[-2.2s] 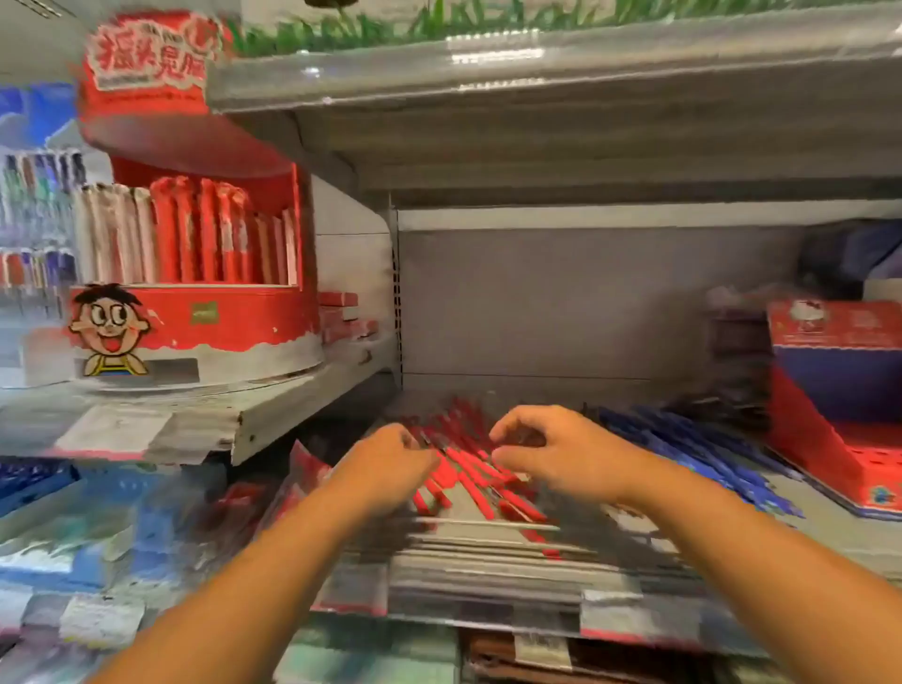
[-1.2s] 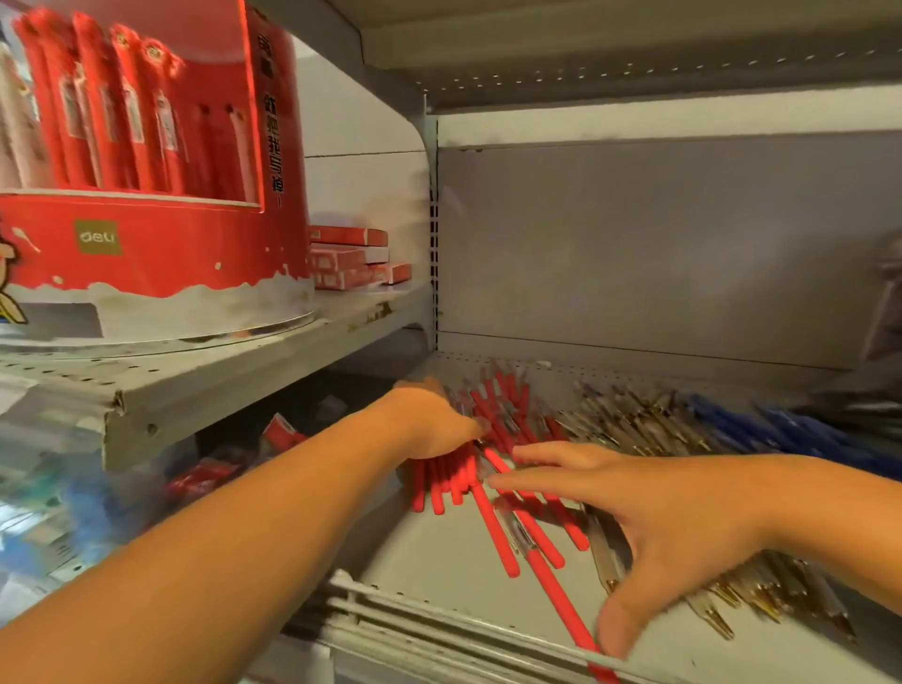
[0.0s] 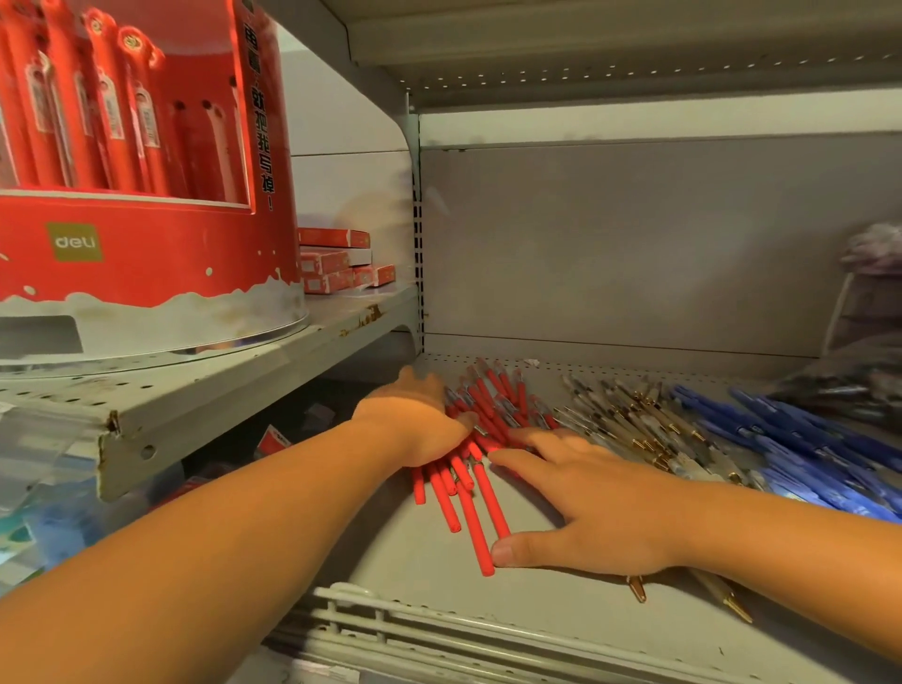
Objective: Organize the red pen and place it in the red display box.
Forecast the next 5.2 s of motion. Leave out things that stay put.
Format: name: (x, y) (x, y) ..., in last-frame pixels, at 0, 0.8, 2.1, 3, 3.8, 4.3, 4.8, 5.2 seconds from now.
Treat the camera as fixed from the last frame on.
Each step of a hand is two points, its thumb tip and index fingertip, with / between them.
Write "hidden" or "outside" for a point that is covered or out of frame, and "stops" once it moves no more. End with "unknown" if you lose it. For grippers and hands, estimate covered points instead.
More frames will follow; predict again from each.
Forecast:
pile of red pens: (472, 448) (484, 462) (501, 444) (499, 450) (501, 453) (506, 461) (511, 463) (515, 457)
small bunch of red pens: hidden hidden (515, 398) (510, 392) (514, 373) (504, 433) hidden hidden
left hand: (477, 411)/(437, 394) (503, 445)/(482, 445) (478, 506)/(496, 429) (499, 459)/(498, 413) (498, 467)/(493, 415) (525, 493)/(484, 429) (538, 532)/(509, 416) (565, 549)/(536, 436)
right hand: (495, 556)/(480, 445) (491, 472)/(471, 412) (500, 385)/(518, 392) (457, 374)/(498, 385) (488, 346)/(494, 351) (469, 409)/(457, 420) (531, 387)/(514, 389) (530, 417)/(533, 417)

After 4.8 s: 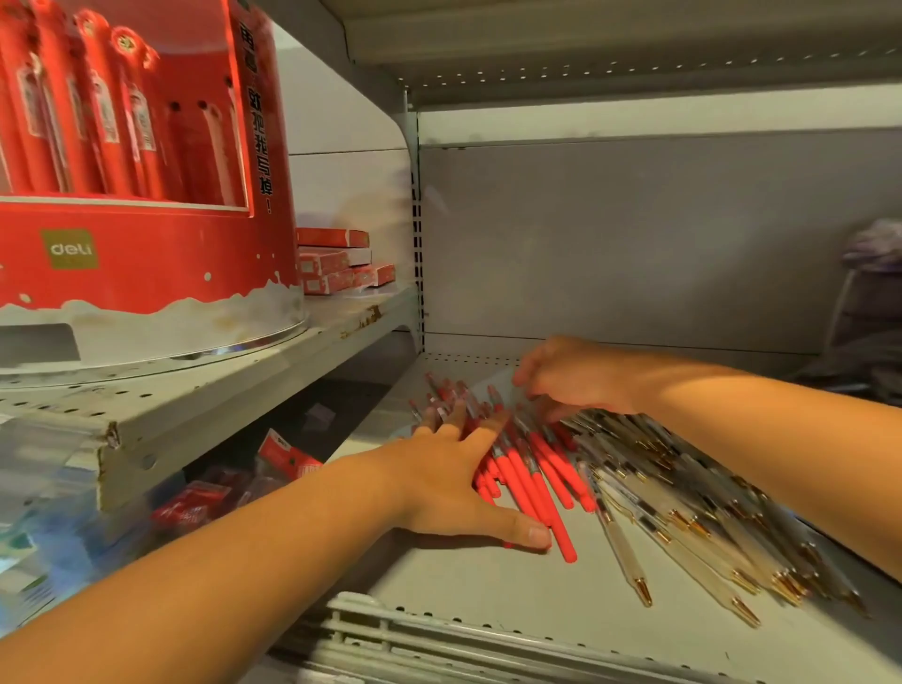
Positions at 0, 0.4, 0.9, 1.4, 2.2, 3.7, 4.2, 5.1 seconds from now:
pile of red pens: (514, 465) (517, 458) (517, 460) (511, 462) (503, 454) (506, 446) (511, 447) (511, 452)
small bunch of red pens: hidden hidden hidden (465, 391) (465, 391) (484, 399) (507, 351) (498, 429)
left hand: (543, 536)/(511, 417) (570, 553)/(539, 438) (544, 508)/(528, 433) (513, 559)/(545, 433) (527, 510)/(520, 423) (517, 490)/(514, 418) (510, 491)/(522, 421) (523, 520)/(526, 398)
right hand: (533, 388)/(516, 390) (533, 418)/(535, 418) (547, 472)/(534, 456) (580, 518)/(529, 440) (515, 507)/(490, 438) (457, 391)/(469, 404) (504, 312)/(503, 307) (490, 385)/(484, 379)

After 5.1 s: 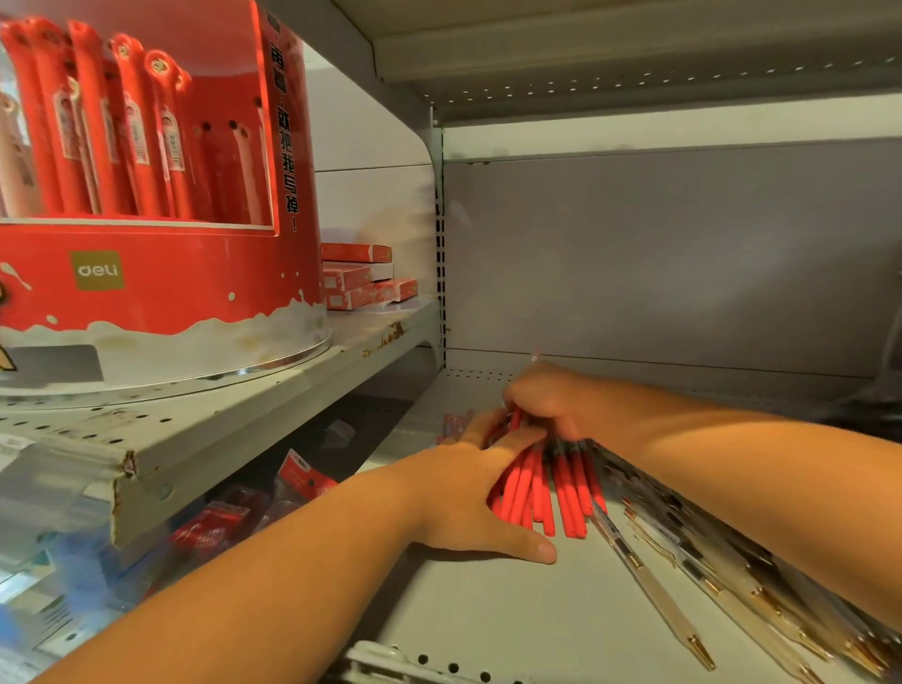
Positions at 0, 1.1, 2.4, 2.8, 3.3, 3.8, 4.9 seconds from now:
pile of red pens: (538, 479) (538, 476) (543, 478) (538, 476) (511, 475) (507, 483) (512, 470)
left hand: (554, 558)/(556, 423) (557, 550)/(552, 439) (564, 532)/(557, 444) (560, 528)/(549, 438) (490, 444)/(439, 458) (536, 447)/(488, 447) (538, 544)/(506, 423)
right hand: (515, 406)/(509, 400) (510, 379)/(496, 390) (509, 364)/(500, 404) (563, 454)/(565, 451) (541, 456)/(553, 465) (549, 529)/(523, 469) (537, 494)/(531, 464)

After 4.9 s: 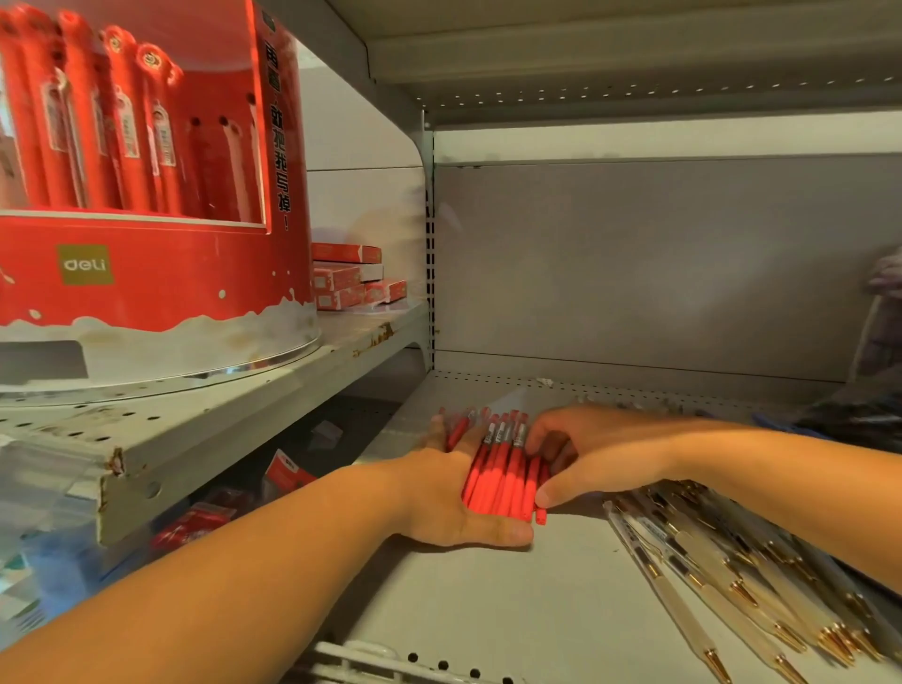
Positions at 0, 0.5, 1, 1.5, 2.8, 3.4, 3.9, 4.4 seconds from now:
pile of red pens: (500, 470) (514, 467) (515, 464) (519, 465) (518, 480) (528, 477) (517, 481) (498, 467)
left hand: (526, 543)/(494, 424) (532, 546)/(496, 414) (531, 526)/(502, 422) (531, 500)/(497, 426) (517, 536)/(507, 440) (536, 544)/(520, 440) (513, 451)/(479, 416) (492, 463)/(463, 443)
right hand: (524, 493)/(519, 464) (480, 386)/(475, 393) (447, 416)/(447, 421) (457, 412)/(438, 417) (455, 348)/(434, 397) (567, 495)/(531, 456) (528, 451)/(532, 442) (509, 501)/(515, 521)

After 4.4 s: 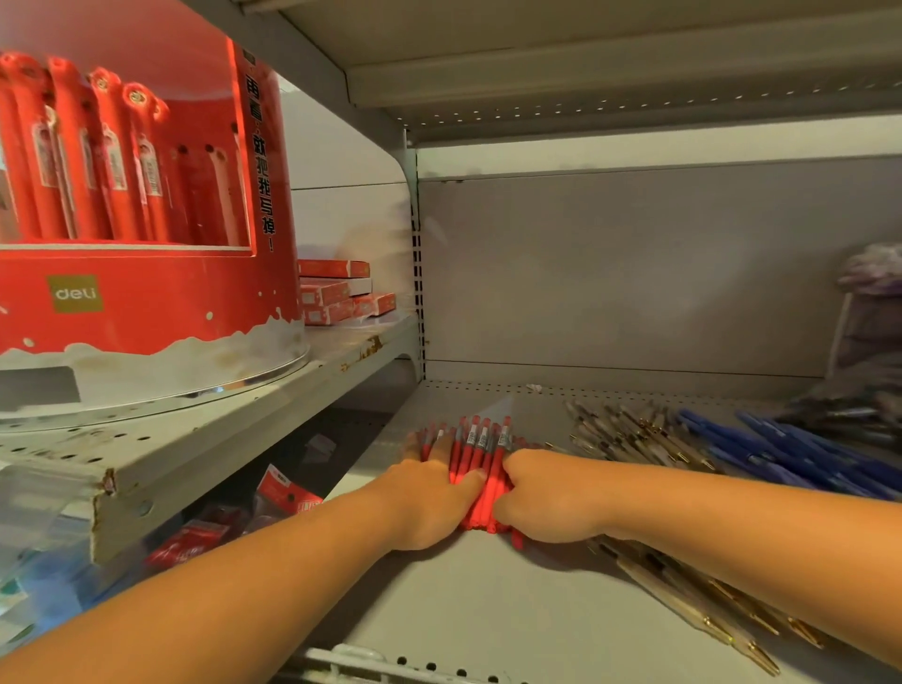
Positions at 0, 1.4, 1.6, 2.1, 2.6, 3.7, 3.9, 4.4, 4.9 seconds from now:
clear pen with gold tip: hidden (652, 541) (647, 538) hidden hidden (572, 522) stops
clear pen with gold tip: hidden hidden hidden hidden (628, 546) (636, 540) (634, 523) (624, 529) (598, 526)
bunch of clear gold-tipped pens: hidden (625, 426) (625, 426) (625, 426) (625, 426) (625, 426) (625, 426) (658, 447) (657, 451)
left hand: (481, 469)/(454, 451) (556, 482)/(545, 479) (548, 481)/(537, 471) (550, 488)/(548, 492) (524, 486)/(518, 493) (556, 499)/(545, 506) (550, 495)/(545, 507) (615, 491)/(570, 492) (619, 501)/(589, 483)
right hand: (497, 506)/(503, 526) (622, 556)/(584, 520) (634, 588)/(580, 525) (609, 534)/(595, 532) (628, 580)/(575, 517) (621, 547)/(671, 537) (596, 489)/(639, 491) (653, 429)/(684, 440) (603, 432)/(626, 419)

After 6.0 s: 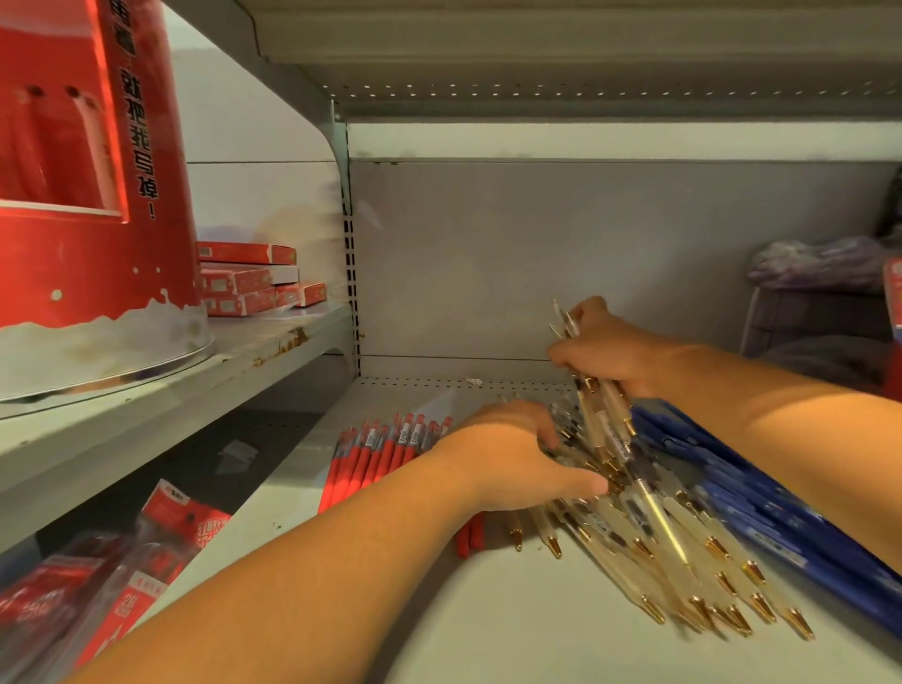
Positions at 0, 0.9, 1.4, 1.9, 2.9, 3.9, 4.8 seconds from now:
bunch of clear gold-tipped pens: (599, 402) (589, 404) (601, 420) (608, 443) (610, 455) (574, 465) (571, 481)
clear pen with gold tip: hidden (552, 399) (522, 438) (509, 511) hidden hidden hidden
clear pen with gold tip: hidden hidden hidden hidden (525, 410) (509, 492) (506, 496)
left hand: (605, 472)/(555, 445) (552, 388)/(553, 415) (520, 436)/(526, 442) (521, 480)/(491, 493) (530, 413)/(526, 396) (541, 433)/(521, 440) (524, 478)/(507, 478)
right hand: (551, 362)/(563, 323) (512, 349)/(524, 310) (537, 365)/(542, 342) (522, 397)/(534, 333) (539, 395)/(538, 368) (543, 389)/(536, 381) (542, 462)/(514, 437)

